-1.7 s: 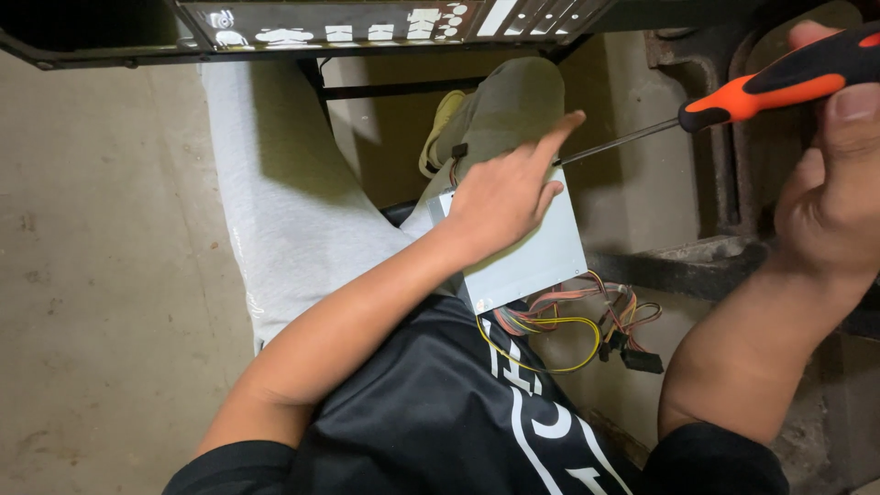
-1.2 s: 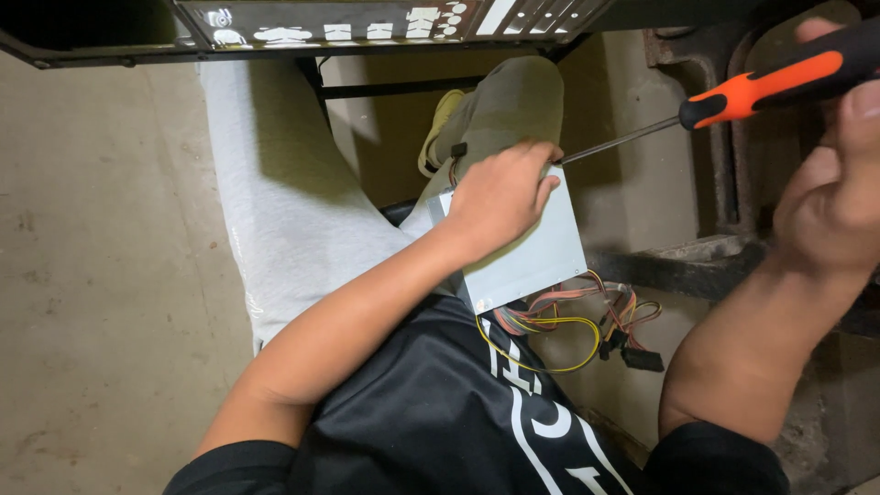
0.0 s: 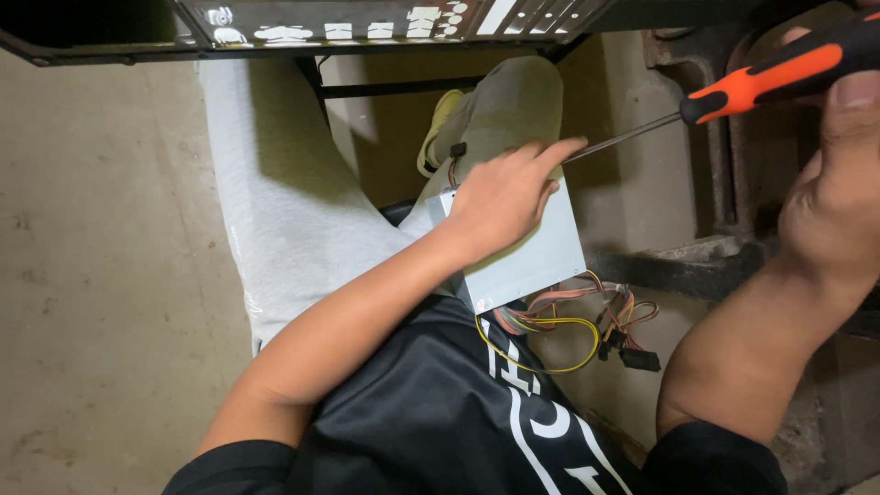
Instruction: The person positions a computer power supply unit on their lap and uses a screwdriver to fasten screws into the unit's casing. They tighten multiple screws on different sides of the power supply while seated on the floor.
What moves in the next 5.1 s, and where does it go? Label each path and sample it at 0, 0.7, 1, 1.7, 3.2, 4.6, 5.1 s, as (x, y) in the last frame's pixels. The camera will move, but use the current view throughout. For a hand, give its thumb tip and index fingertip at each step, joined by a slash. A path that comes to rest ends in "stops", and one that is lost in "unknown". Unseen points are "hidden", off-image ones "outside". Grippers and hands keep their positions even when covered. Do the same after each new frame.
left hand: (549, 186)/(578, 142) (551, 183)/(562, 145) (549, 186)/(570, 155) (552, 186)/(557, 160) (546, 181)/(556, 157) (546, 180)/(551, 158) (545, 181)/(545, 160)
right hand: (867, 77)/(844, 27) (861, 89)/(874, 28) (841, 92)/(871, 45) (839, 83)/(821, 55) (867, 75)/(833, 24) (853, 70)/(853, 25) (859, 93)/(837, 39)

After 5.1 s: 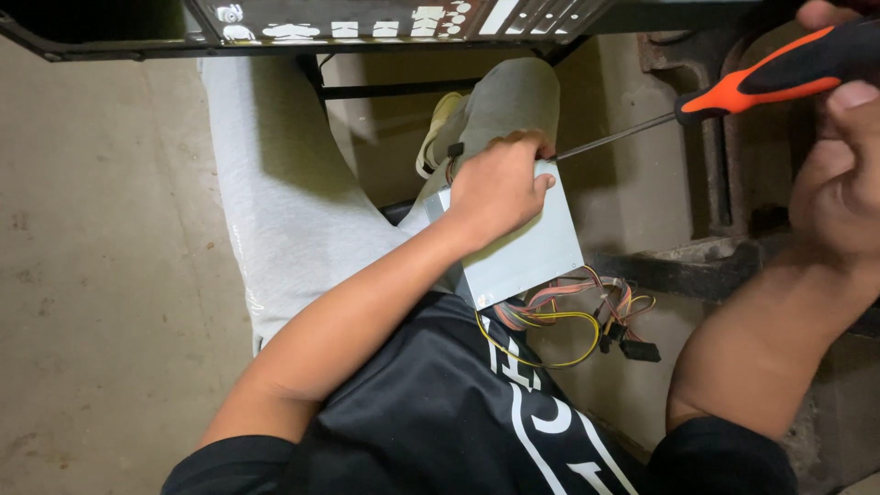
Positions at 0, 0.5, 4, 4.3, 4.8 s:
orange and black screwdriver: (723, 95) (713, 87) outside outside (800, 11)
right hand: (850, 90)/(828, 37) (751, 84)/(814, 140) (839, 18)/outside (800, 27)/outside (781, 61)/outside

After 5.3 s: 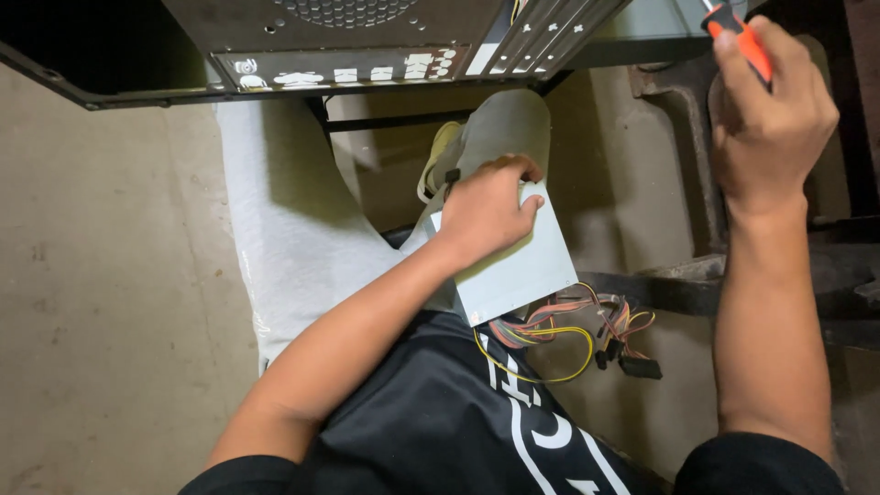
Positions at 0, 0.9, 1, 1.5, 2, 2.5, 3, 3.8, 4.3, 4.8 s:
orange and black screwdriver: (733, 33) (842, 34) (795, 45) (749, 55) (775, 130) (685, 247) (677, 258) (628, 211) (612, 229) (602, 232)
small dark screw: hidden hidden hidden hidden hidden (550, 159) hidden hidden (623, 61) (597, 62)
left hand: (536, 199)/(534, 178) (538, 198)/(536, 179) (538, 200)/(536, 180) (538, 199)/(537, 178) (536, 187)/(527, 188) (559, 177)/(555, 134) (549, 162)/(549, 154) (572, 217)/(593, 177) (569, 221)/(602, 182) (567, 223)/(597, 187)
right hand: (741, 59)/(722, 34) (819, 110)/(858, 42) (805, 101)/(836, 40) (775, 96)/(777, 45) (749, 168)/(796, 126) (677, 273)/(697, 237) (677, 287)/(684, 244) (576, 215)/(600, 215) (563, 229)/(584, 234) (560, 233)/(576, 241)

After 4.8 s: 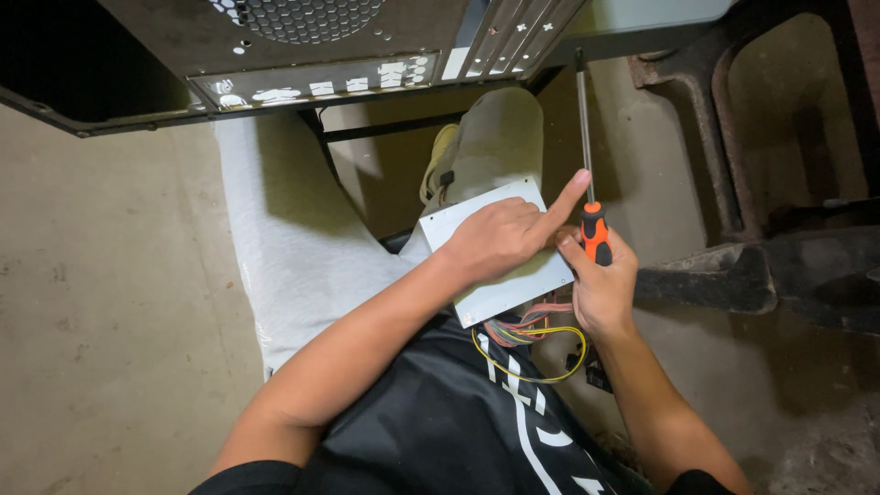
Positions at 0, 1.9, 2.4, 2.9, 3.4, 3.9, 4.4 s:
orange and black screwdriver: (595, 228) hidden (763, 237) (729, 226) (711, 222) (676, 208) (683, 190)
small dark screw: (579, 56) hidden hidden (564, 228) (557, 233) hidden hidden
left hand: (556, 220)/(582, 183) (510, 233)/(497, 182) (507, 233)/(517, 195) (553, 250)/(543, 228) stops

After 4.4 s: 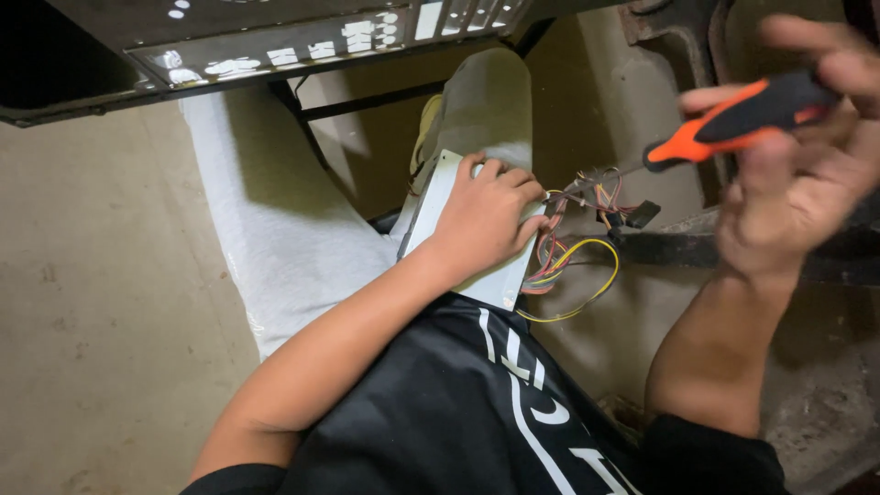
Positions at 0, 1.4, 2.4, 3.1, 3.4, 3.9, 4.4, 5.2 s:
orange and black screwdriver: (685, 144) (701, 142) (676, 150) (682, 145) (684, 144) (679, 135) (689, 125) (670, 128)
right hand: (767, 134)/(835, 64) (827, 132)/(827, 68) (808, 142)/(822, 89) (790, 123)/(811, 86) (801, 138)/(825, 73) (825, 102)/(824, 45) (824, 82)/(826, 40) (772, 105)/(815, 51)

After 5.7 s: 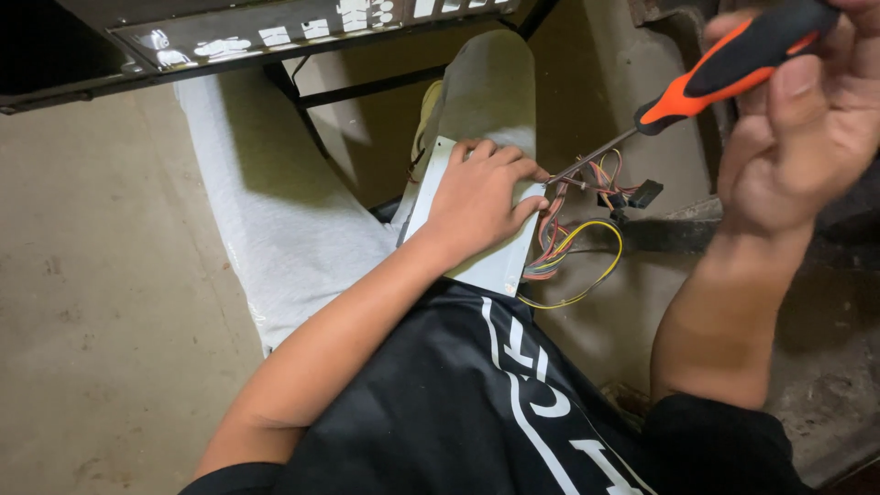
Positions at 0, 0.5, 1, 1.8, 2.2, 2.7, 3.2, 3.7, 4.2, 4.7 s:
orange and black screwdriver: (677, 103) (679, 101) (686, 103) (687, 108) (686, 111) (682, 106) (683, 106) (736, 104) (782, 121) (822, 158)
left hand: (545, 201)/(541, 179) (545, 201)/(541, 179) (544, 202)/(538, 178) (543, 202)/(541, 181) (543, 202)/(540, 181) (543, 202)/(539, 180) (544, 201)/(539, 180) (546, 201)/(549, 184) (533, 184)/(539, 191) (548, 183)/(547, 190)
right hand: (784, 76)/(828, 0) (795, 70)/outside (769, 50)/(816, 13) (771, 78)/outside (767, 82)/(834, 12) (790, 78)/(830, 11) (751, 85)/(852, 5) (851, 81)/(841, 14) outside outside

